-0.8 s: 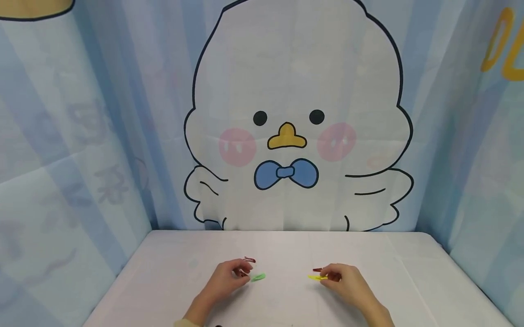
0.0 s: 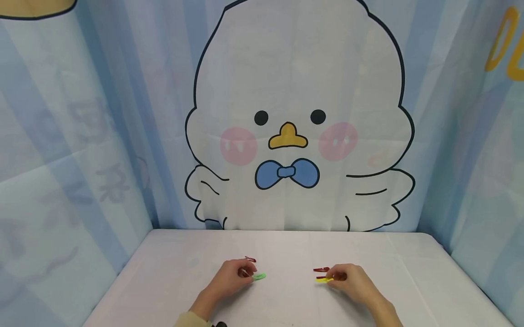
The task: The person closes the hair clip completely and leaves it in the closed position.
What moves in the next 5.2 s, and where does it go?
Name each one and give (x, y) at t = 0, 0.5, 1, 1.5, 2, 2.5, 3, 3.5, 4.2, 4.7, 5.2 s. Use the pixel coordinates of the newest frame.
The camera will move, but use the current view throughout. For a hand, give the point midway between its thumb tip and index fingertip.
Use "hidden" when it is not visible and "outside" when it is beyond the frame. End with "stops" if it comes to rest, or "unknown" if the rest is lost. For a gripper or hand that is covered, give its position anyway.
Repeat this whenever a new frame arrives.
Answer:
green hair clip: (258, 277) (258, 277) (258, 277) (256, 275) (257, 270) (259, 269) (261, 269) (267, 270) (276, 277) (276, 282) (277, 284)
left hand: (256, 275) (258, 276) (256, 276) (254, 272) (254, 270) (255, 269) (258, 266) (263, 266) (271, 272) (272, 275) (273, 278)
right hand: (328, 280) (330, 284) (330, 285) (329, 283) (324, 275) (317, 272) (309, 274) (297, 274) (287, 275) (284, 279) (284, 280)

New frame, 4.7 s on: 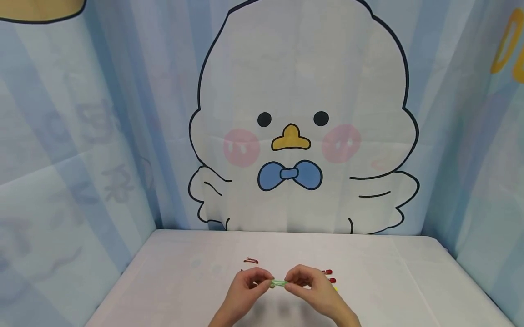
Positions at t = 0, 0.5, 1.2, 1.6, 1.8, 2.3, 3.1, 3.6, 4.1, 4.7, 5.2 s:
green hair clip: (278, 283) (279, 285) (279, 283) (279, 283) (279, 283) (278, 282) (281, 284) (281, 283) (287, 280) (298, 280) (308, 281)
left hand: (274, 276) (275, 279) (276, 278) (275, 280) (275, 281) (274, 280) (275, 280) (275, 279) (263, 276) (250, 271) (243, 266)
right hand: (286, 281) (286, 281) (286, 279) (286, 279) (285, 280) (283, 279) (283, 284) (286, 282) (291, 281) (302, 279) (312, 280)

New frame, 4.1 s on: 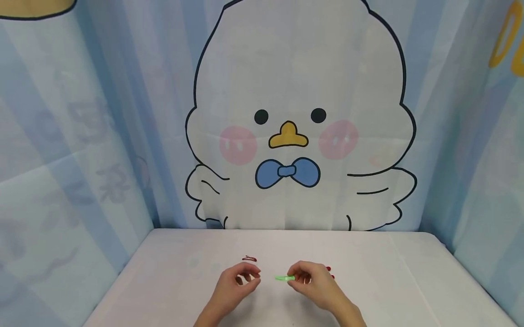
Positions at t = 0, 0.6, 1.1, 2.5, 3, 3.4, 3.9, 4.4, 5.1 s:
green hair clip: (285, 278) (295, 278) (306, 279) (325, 288) (326, 292) (326, 296) stops
left hand: (261, 274) (248, 269) (241, 265) (240, 268) (242, 268) (242, 268) (241, 269) (240, 268) (238, 263)
right hand: (289, 279) (300, 277) (310, 277) (328, 288) (332, 291) (332, 294) (332, 294) (331, 291) (334, 286)

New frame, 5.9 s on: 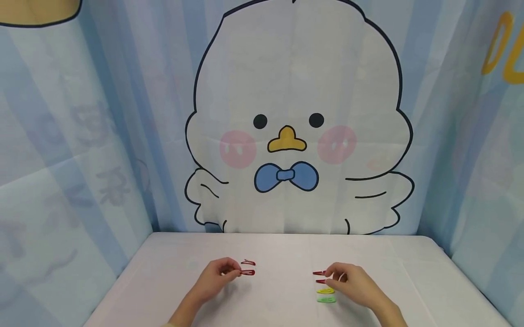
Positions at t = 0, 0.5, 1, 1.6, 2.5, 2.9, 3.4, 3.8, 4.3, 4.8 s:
red hair clip: (247, 272) (251, 274) (264, 281) (268, 282) (276, 286) stops
left hand: (243, 269) (248, 272) (259, 277) (263, 278) (270, 280) (270, 282) stops
right hand: (326, 278) (317, 275) (305, 276) (292, 272) (282, 283) stops

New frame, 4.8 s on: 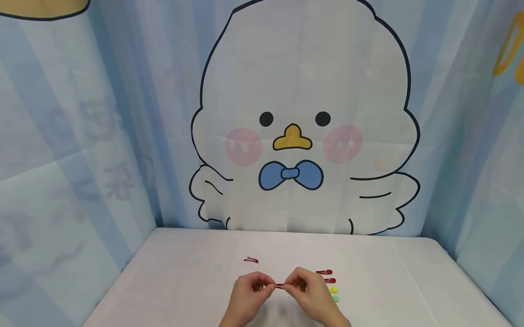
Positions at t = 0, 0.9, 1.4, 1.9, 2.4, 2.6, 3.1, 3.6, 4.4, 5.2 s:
red hair clip: (280, 285) (280, 283) (281, 283) (282, 282) (285, 279) (286, 277) (299, 272) (309, 275) (324, 285) (332, 295)
left hand: (275, 283) (276, 282) (276, 278) (277, 278) (269, 275) (264, 274) (253, 266) (247, 262) (245, 260) (245, 258)
right hand: (285, 284) (285, 281) (284, 283) (285, 282) (289, 279) (291, 278) (304, 273) (313, 276) (327, 284) (337, 296)

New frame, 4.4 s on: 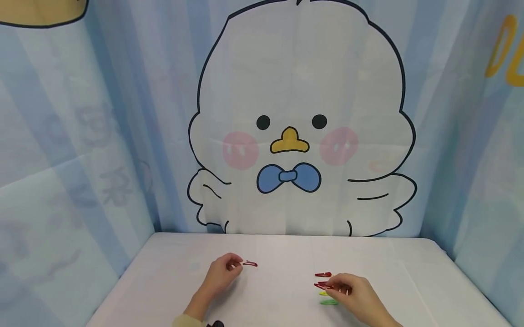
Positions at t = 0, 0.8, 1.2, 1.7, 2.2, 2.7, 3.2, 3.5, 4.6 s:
red hair clip: (323, 287) (331, 297) (330, 306) (329, 312) stops
red hair clip: (251, 263) (251, 263) (250, 263) (251, 264) (250, 263) (249, 261) (248, 261) (250, 262) (257, 275)
left hand: (244, 263) (244, 261) (244, 261) (246, 263) (245, 261) (245, 260) (244, 260) (246, 259) (251, 271)
right hand: (326, 287) (336, 299) (334, 305) (333, 309) (332, 309) (332, 306) (333, 301) (331, 297) (313, 282)

